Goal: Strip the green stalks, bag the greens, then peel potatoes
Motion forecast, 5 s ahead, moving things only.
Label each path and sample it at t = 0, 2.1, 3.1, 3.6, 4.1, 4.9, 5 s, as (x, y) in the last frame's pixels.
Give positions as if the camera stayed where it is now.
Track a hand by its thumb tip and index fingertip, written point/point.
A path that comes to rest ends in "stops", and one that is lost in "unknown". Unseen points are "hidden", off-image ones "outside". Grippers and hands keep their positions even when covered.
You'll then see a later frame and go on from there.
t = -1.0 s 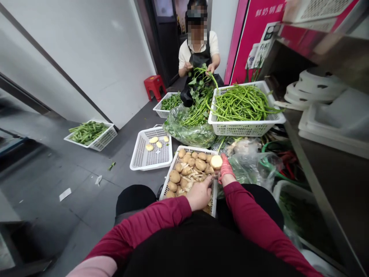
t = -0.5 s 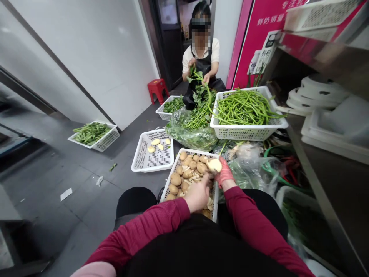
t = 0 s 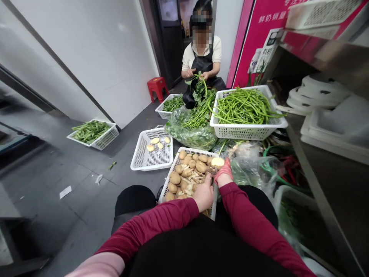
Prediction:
metal vegetable peeler: (212, 175) (208, 173) (213, 175) (214, 169) (207, 159) (210, 169) (205, 161)
left hand: (211, 183)/(209, 170) (202, 185)/(205, 170) (211, 183)/(210, 170) (211, 181)/(211, 168) (206, 166)/(208, 156) (206, 177)/(208, 166) (205, 170)/(206, 159)
right hand: (227, 159)/(219, 159) (214, 154)/(209, 156) (225, 156)/(217, 158) (230, 154)/(219, 155) (218, 152)/(211, 155) unknown

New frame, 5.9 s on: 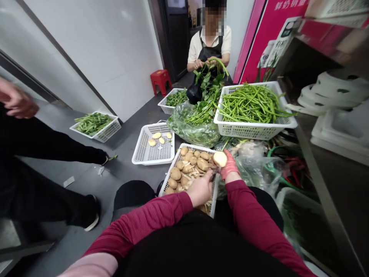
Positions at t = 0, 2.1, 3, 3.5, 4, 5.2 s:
small oval potato: (220, 159) (219, 160) (221, 161) (220, 162) (225, 161) (156, 141)
metal vegetable peeler: (214, 172) (214, 177) (214, 166) (215, 170) (197, 182) (188, 189)
left hand: (210, 183)/(212, 171) (211, 184)/(214, 173) (213, 180)/(212, 166) (213, 183)/(213, 170) (196, 187)/(199, 178) (180, 196)/(186, 191)
right hand: (223, 151)/(218, 153) (221, 152)/(215, 154) (225, 154)/(219, 154) (226, 157)/(220, 157) (229, 154)/(224, 155) (194, 186)/(195, 182)

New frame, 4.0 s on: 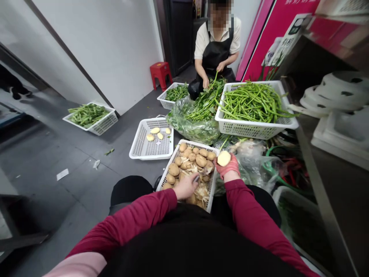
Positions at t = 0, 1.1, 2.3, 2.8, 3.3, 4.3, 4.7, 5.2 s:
small oval potato: (224, 158) (155, 135) stops
large oblong potato: hidden (194, 179) (204, 193) (204, 185) (203, 186) (205, 183) (205, 182) (207, 175)
metal vegetable peeler: (197, 178) (187, 185) (187, 169) (197, 178) (194, 170) (201, 180) (196, 177) (191, 170)
left hand: (195, 183)/(199, 174) (179, 191)/(185, 187) (189, 170)/(190, 172) (192, 168)/(193, 170) (191, 167)/(192, 169) (191, 169)/(193, 170) (189, 173)/(193, 172) (192, 175)/(195, 170)
right hand: (231, 152)/(225, 152) (192, 182)/(193, 178) (202, 197)/(204, 187) (202, 191)/(202, 180) (203, 192)/(202, 179) (199, 188)/(204, 177) (199, 192)/(202, 178) (211, 165)/(205, 167)

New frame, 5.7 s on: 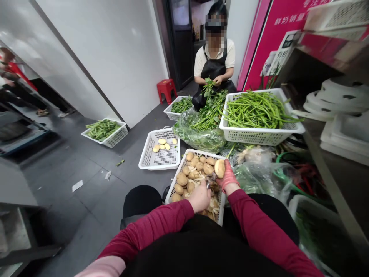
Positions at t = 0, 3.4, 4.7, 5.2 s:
metal vegetable peeler: (209, 182) (216, 162) hidden hidden
left hand: (210, 190)/(208, 181) (215, 167)/(218, 161) unknown

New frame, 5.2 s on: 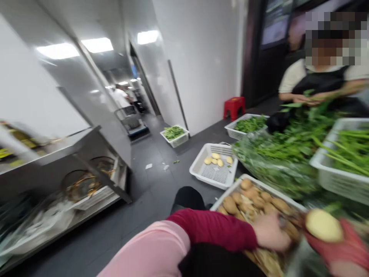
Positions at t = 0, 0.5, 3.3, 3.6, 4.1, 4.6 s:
large oblong potato: hidden (300, 213) (306, 211) (303, 214) (307, 213) (315, 215)
metal vegetable peeler: hidden (289, 201) (287, 198) (291, 227) (295, 230) (294, 238)

